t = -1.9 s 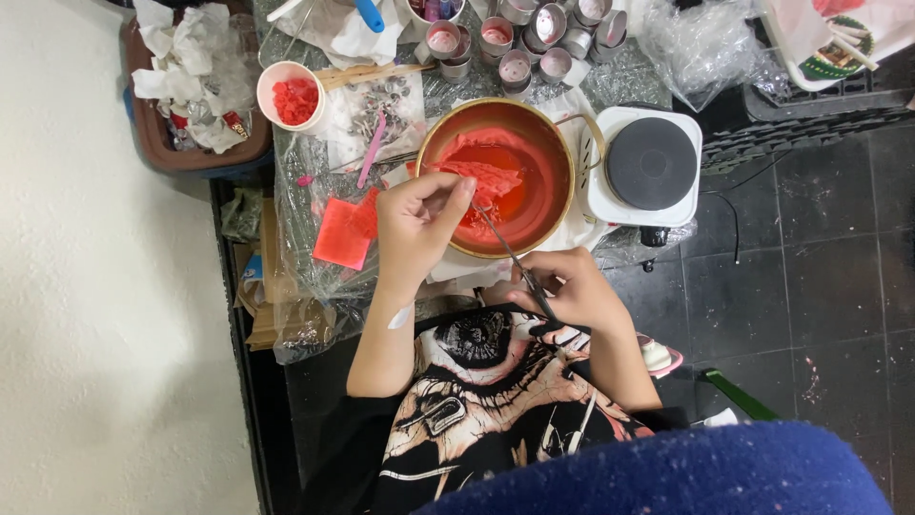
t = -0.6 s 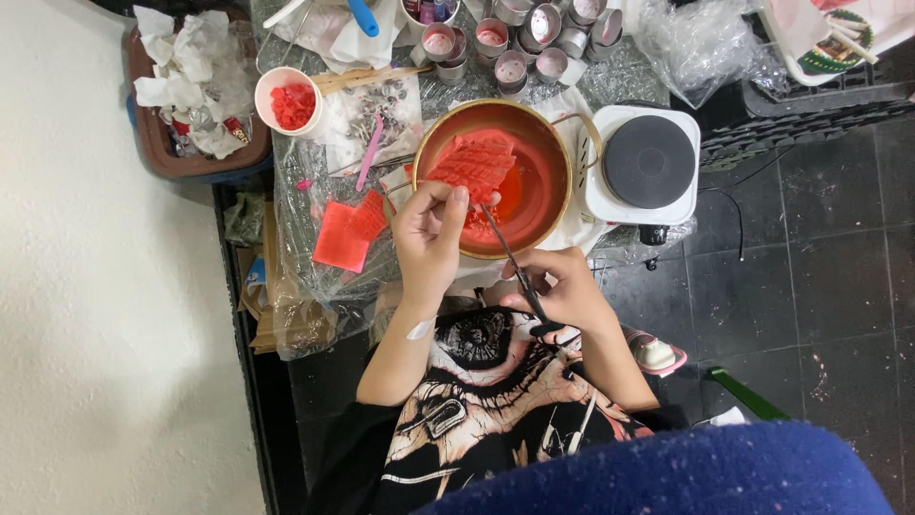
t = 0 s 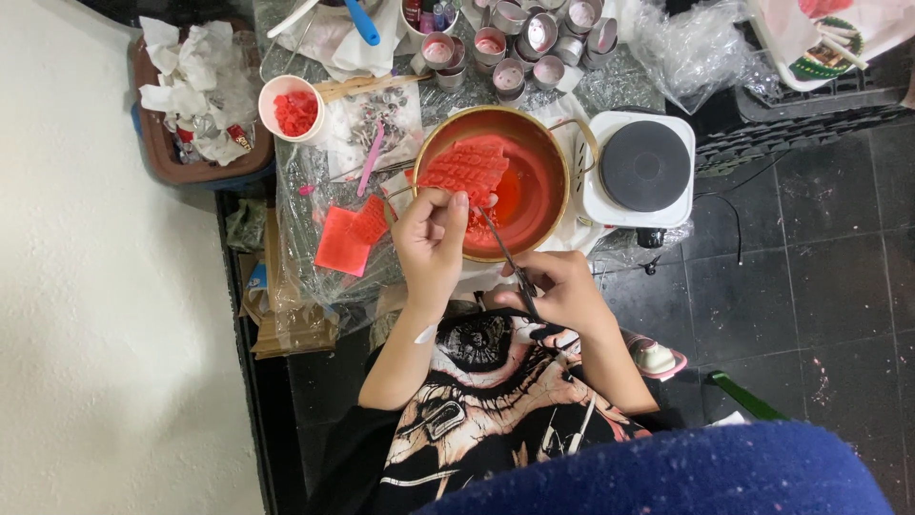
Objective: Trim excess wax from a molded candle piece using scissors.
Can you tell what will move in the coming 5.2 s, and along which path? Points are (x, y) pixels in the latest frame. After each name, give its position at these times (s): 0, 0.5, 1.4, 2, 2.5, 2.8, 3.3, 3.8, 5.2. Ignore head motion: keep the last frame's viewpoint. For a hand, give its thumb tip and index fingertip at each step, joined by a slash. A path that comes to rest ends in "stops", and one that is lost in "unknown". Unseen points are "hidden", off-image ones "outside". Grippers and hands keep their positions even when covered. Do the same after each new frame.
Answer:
black-handled scissors: (513, 267) (513, 257) (515, 256) (518, 257) (507, 272) (497, 271) (483, 270) (380, 223) (533, 168)
red embossed wax slab: (465, 172) (463, 177) (464, 176) (466, 175) (458, 179) (457, 179) (440, 179) (322, 151) (464, 172)
left hand: (462, 198)/(459, 213) (460, 197)/(456, 214) (459, 202)/(456, 220) (462, 203)/(458, 219) (465, 214)/(463, 231) (470, 217)/(468, 231) (451, 216)/(454, 223) (308, 163)/(319, 156) (472, 206)/(464, 190)
right hand: (498, 297)/(507, 272) (505, 284)/(523, 255) (506, 290)/(525, 256) (513, 286)/(527, 253) (490, 306)/(495, 281) (484, 316)/(484, 294) (465, 308)/(475, 291) (373, 259)/(385, 267) (499, 203)/(501, 198)

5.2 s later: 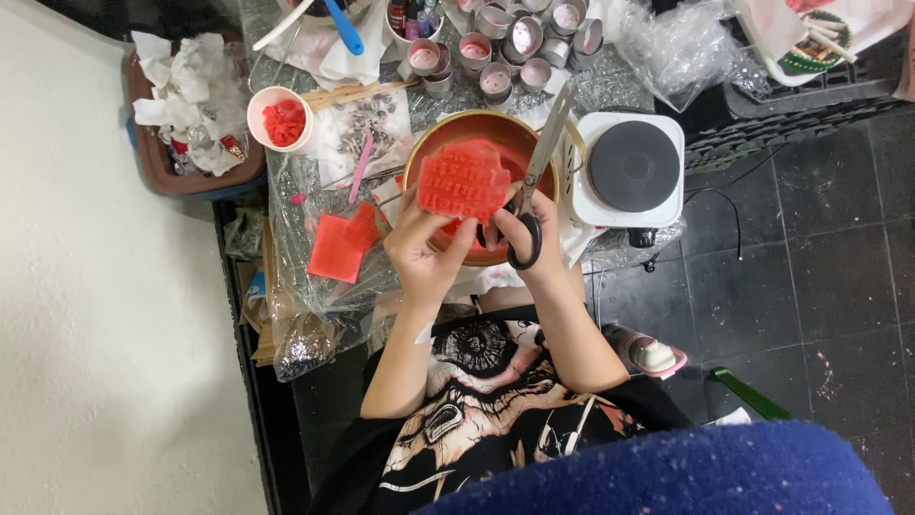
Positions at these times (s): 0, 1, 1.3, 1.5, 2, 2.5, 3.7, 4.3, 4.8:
black-handled scissors: (532, 177) (510, 268) (511, 263) (512, 265) (513, 272) (517, 274) (520, 288) (522, 293) (555, 217)
red embossed wax slab: (463, 183) (449, 187) (449, 190) (449, 192) (446, 197) (455, 202) (475, 200) (508, 225) (461, 188)
left hand: (472, 217)/(463, 202) (443, 207)/(438, 172) (445, 210)/(440, 174) (446, 211)/(442, 174) (461, 218)/(437, 174) (471, 228)/(443, 183) (472, 223)/(449, 168) (503, 235)/(516, 175) (461, 208)/(442, 152)
right hand: (499, 212)/(500, 208) (499, 306)/(503, 294) (505, 304)/(508, 296) (511, 310)/(507, 300) (504, 311)/(515, 296) (511, 318)/(519, 298) (523, 333)/(527, 310) (530, 334)/(533, 321) (515, 252)/(517, 234)

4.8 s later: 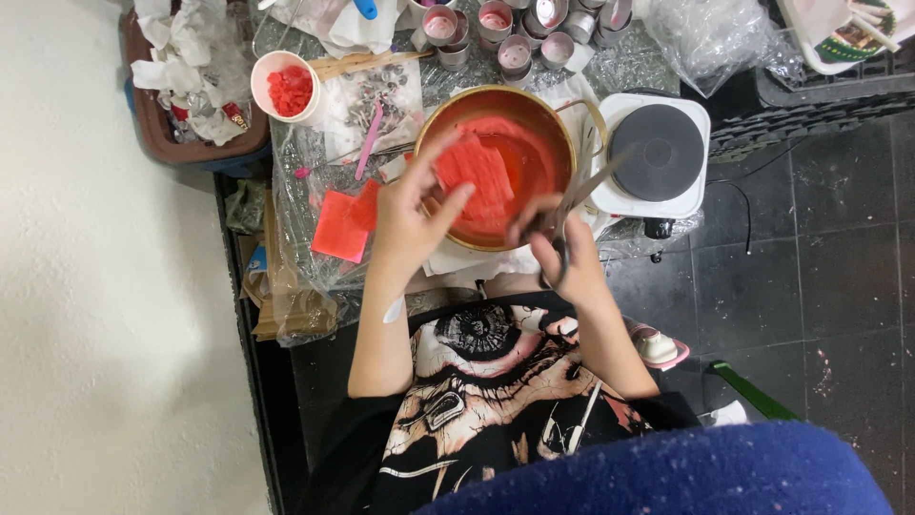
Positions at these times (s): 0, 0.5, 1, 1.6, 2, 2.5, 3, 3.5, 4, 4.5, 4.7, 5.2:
black-handled scissors: (569, 203) (455, 157) (482, 155) (538, 162) (538, 171) (546, 174) (509, 260) (509, 257) (513, 258) (516, 262) stops
red embossed wax slab: (473, 170) (407, 175) (361, 192) stops
small red wax piece: hidden hidden hidden (477, 192) (484, 190) (482, 191) (463, 176) (477, 185) (477, 188) (481, 195) stops
left hand: (470, 191)/(452, 130) (338, 185)/(322, 154) (364, 181)/(356, 163) (471, 196)/(463, 188) (475, 198)/(474, 186) (473, 193)/(472, 177) (456, 190)/(450, 170) (468, 202)/(464, 180) (466, 203)/(472, 179) (471, 209)/(475, 186) stops
right hand: (525, 239)/(528, 220) (416, 185)/(435, 159) (432, 191)/(448, 162) (486, 195)/(505, 163) (490, 203)/(519, 167) (500, 197)/(515, 172) (495, 293)/(505, 289) (496, 289)/(505, 286) (504, 305)/(513, 286) (511, 312)/(515, 286) (514, 314)/(514, 288) (510, 306)/(515, 286)

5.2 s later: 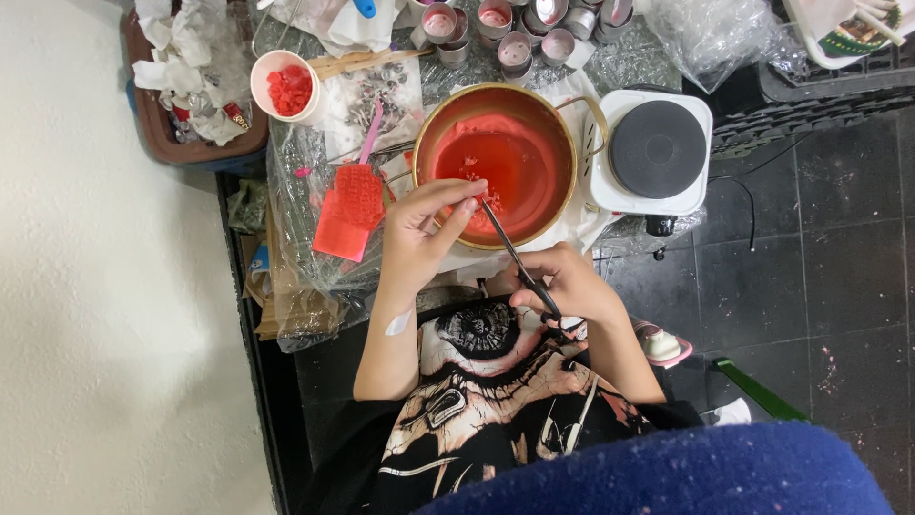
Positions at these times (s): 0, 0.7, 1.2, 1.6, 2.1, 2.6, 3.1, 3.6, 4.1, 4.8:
black-handled scissors: (518, 262) (519, 260) (517, 260) (518, 259) (521, 258) (525, 259) (531, 262) (534, 256) (530, 248) (526, 245)
small red wax piece: (482, 196) (481, 194) (481, 193) (485, 196) (484, 198) (486, 201) (485, 201) (455, 200) (268, 80) hidden
left hand: (472, 206)/(478, 184) (472, 204)/(466, 180) (473, 203)/(465, 171) (476, 206)/(474, 191) (476, 206)/(476, 191) (475, 206)/(480, 192) (476, 207)/(483, 191) (451, 198)/(451, 182) (269, 105)/(259, 85) (353, 192)/(334, 186)
right hand: (509, 304)/(514, 283) (510, 302)/(519, 278) (503, 303)/(512, 274) (502, 299)/(515, 272) (507, 298)/(522, 275) (512, 295)/(527, 276) (516, 295)/(533, 276) (518, 293)/(531, 272) (512, 288)/(525, 264) (508, 281)/(519, 263)

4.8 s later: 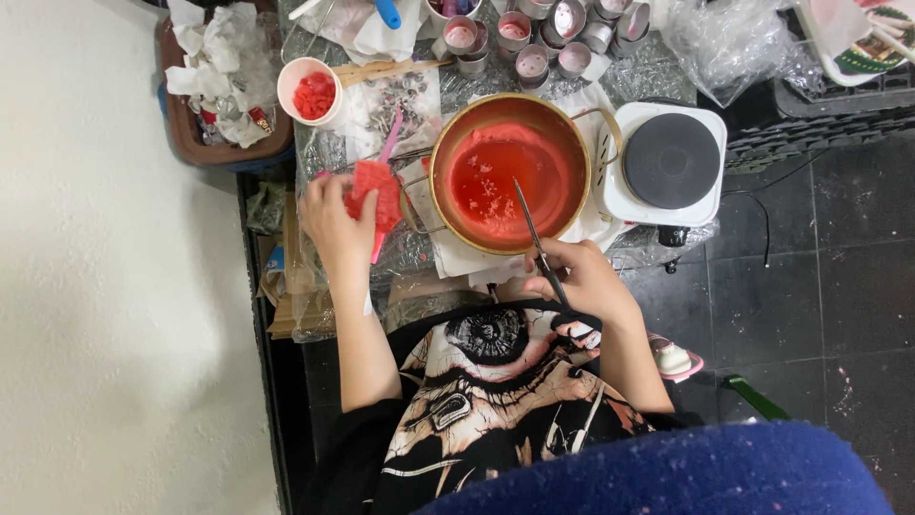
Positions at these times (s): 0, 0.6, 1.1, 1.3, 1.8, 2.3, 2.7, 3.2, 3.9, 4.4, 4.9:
black-handled scissors: (540, 252) (516, 265) (524, 262) (524, 263) (529, 268) (534, 281) (535, 282) (533, 282) (530, 289) (530, 284) (531, 280)
red embossed wax slab: (375, 193) (447, 188) (465, 194) (466, 195) (472, 194) (481, 193) (498, 195) (483, 182) (488, 193) (479, 184) (475, 185)
left hand: (373, 194)/(354, 187) (437, 201)/(420, 175) (458, 208)/(435, 177) (458, 208)/(437, 177) (462, 210)/(444, 177) (466, 203)/(456, 170) (484, 202)/(482, 170) (477, 193)/(468, 163) (484, 197)/(480, 166) (476, 191)/(465, 161) (469, 195)/(450, 166)
right hand: (521, 286)/(532, 269) (509, 314)/(514, 294) (517, 309)/(520, 294) (518, 311)/(525, 295) (524, 315)/(528, 296) (529, 324)/(539, 304) (531, 330)/(541, 306) (532, 333)/(536, 307) (524, 329)/(537, 306) (522, 326)/(537, 303) (520, 319)/(531, 295)

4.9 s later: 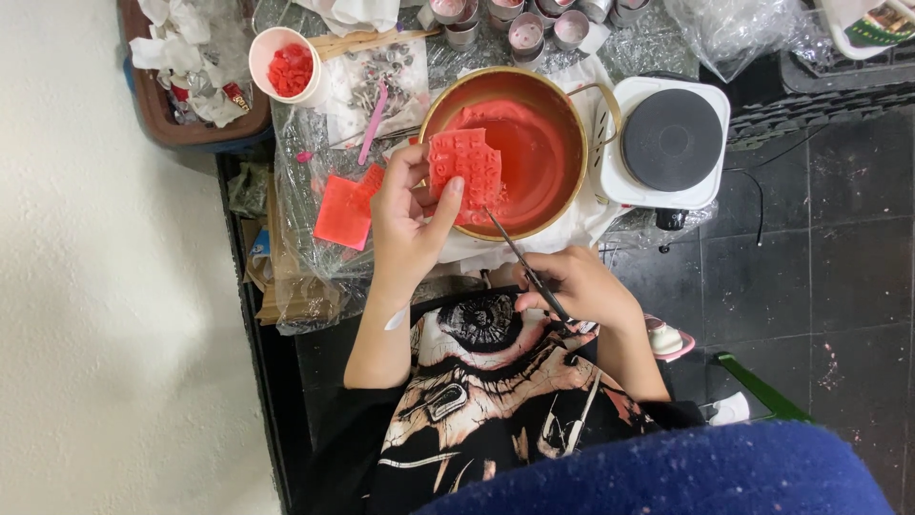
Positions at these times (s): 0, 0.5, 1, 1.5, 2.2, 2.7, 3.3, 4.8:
black-handled scissors: (525, 267) (528, 266) (527, 266) (530, 266) (524, 257) (524, 256) (524, 258) (611, 159)
red embossed wax slab: (465, 170) (456, 168) (461, 171) (464, 174) (459, 181) (457, 187) (433, 173) (515, 184)
left hand: (458, 181)/(438, 148) (450, 180)/(430, 151) (455, 182)/(435, 149) (457, 185)/(435, 153) (456, 195)/(432, 167) (461, 204)/(439, 167) (469, 188)/(436, 148) (490, 201)/(485, 160)
right hand: (514, 308)/(524, 282) (517, 307)/(531, 283) (515, 309)/(529, 281) (517, 310)/(533, 284) (511, 302)/(526, 276) (506, 298)/(527, 276) (510, 304)/(533, 272) (539, 170)/(574, 158)

